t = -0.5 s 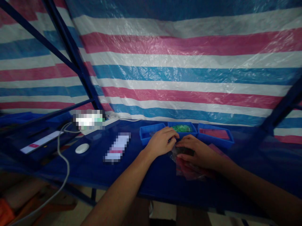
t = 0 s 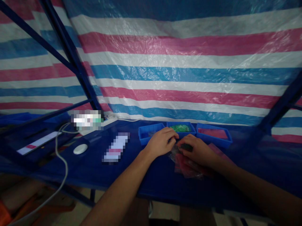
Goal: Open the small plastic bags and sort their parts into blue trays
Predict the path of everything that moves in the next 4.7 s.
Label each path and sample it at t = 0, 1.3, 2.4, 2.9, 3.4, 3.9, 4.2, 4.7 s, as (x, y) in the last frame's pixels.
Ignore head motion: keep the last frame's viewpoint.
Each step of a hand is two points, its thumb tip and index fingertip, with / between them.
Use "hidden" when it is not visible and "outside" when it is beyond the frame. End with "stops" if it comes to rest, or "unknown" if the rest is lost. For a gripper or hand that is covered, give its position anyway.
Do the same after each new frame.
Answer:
small clear plastic bag: (176, 148) (182, 139) (181, 138) (180, 136) hidden hidden hidden (153, 133)
small clear plastic bag: hidden hidden hidden hidden hidden hidden (175, 148) (182, 143)
left hand: (174, 139)/(180, 140) (182, 139)/(182, 130) (179, 139)/(183, 130) (180, 133)/(183, 132) (157, 124)/(160, 122) (165, 130)/(169, 131) (174, 138)/(178, 138) (179, 140)/(183, 135)
right hand: (183, 149)/(178, 148) (183, 139)/(184, 135) (184, 139)/(182, 137) (184, 142)/(183, 139) (183, 143)/(180, 139) (180, 152)/(175, 147) (184, 149)/(179, 148) (184, 138)/(184, 135)

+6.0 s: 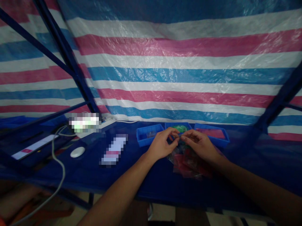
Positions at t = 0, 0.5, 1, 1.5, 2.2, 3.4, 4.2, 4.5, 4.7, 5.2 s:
small clear plastic bag: (180, 139) (181, 137) (180, 135) (171, 131) (161, 126) (170, 130) (182, 141) (183, 138) stops
left hand: (179, 140)/(180, 135) (180, 138)/(180, 130) (178, 135)/(179, 128) (169, 129)/(171, 126) (162, 125)/(161, 118) (168, 125)/(168, 123) (180, 136)/(180, 133) (179, 134)/(178, 132) (179, 135)/(179, 133) (180, 135)/(181, 133)
right hand: (182, 138)/(182, 137) (182, 138)/(184, 137) (185, 137)/(186, 133) (183, 139)/(182, 139) (178, 141)/(173, 140) (180, 140)/(178, 139) (187, 141)/(185, 139) (190, 135)/(190, 127) (190, 136)/(191, 126) (188, 138)/(190, 126)

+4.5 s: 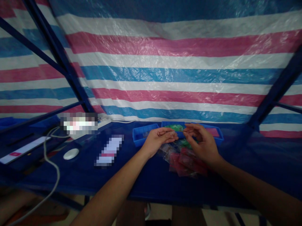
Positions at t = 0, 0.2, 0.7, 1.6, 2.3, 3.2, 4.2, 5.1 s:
right hand: (185, 134)/(185, 127) (185, 136)/(186, 126) (183, 138)/(185, 126) (183, 139)/(184, 131) (181, 140)/(183, 134) (186, 135)/(190, 129) (185, 141)/(185, 137) (182, 140)/(180, 133)

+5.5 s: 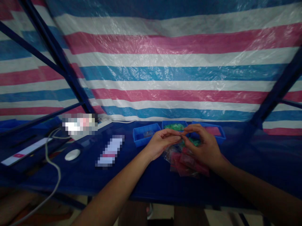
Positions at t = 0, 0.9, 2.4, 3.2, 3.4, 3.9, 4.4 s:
small clear plastic bag: (181, 137) (174, 133) (177, 141) stops
left hand: (180, 139)/(179, 135) (172, 132)/(171, 126) (177, 141)/(180, 128) (178, 141)/(178, 130) (176, 143)/(177, 132) (176, 145)/(178, 134) (176, 145)/(178, 135)
right hand: (185, 137)/(185, 132) (183, 139)/(182, 130) (180, 138)/(179, 136) (179, 141)/(180, 134) (178, 142)/(179, 134) stops

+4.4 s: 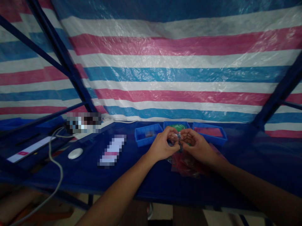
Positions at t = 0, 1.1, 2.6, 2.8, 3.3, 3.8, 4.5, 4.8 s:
small clear plastic bag: hidden hidden hidden (171, 148) (179, 142) (178, 141) stops
left hand: (178, 145)/(179, 135) (179, 136)/(176, 124) (154, 128)/(154, 127) (161, 129)/(163, 129) (178, 142)/(182, 134) (178, 138)/(179, 135) (179, 137)/(177, 130) (179, 137)/(179, 130)
right hand: (180, 143)/(180, 135) (183, 135)/(182, 130) (176, 156)/(171, 152) (176, 150)/(172, 147) (183, 140)/(179, 138) (181, 139)/(180, 133) (181, 138)/(181, 133) (181, 139)/(181, 135)

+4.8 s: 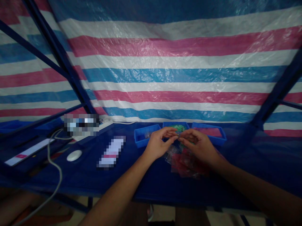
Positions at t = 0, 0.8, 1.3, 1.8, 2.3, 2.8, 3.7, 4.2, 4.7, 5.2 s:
left hand: (178, 138)/(178, 131) (176, 134)/(177, 135) (176, 144)/(178, 132) (179, 138)/(183, 130) (175, 137)/(177, 137) (181, 143)/(182, 134) (181, 140)/(181, 131) (178, 139)/(177, 130) (182, 144)/(183, 131) (157, 128)/(160, 121)
right hand: (180, 139)/(181, 136) (184, 142)/(178, 137) (181, 141)/(178, 137) (184, 138)/(182, 137) (183, 137)/(183, 130) (182, 138)/(179, 134) (181, 142)/(178, 137) (180, 139)/(179, 136) (183, 136)/(184, 136) (179, 142)/(177, 142)

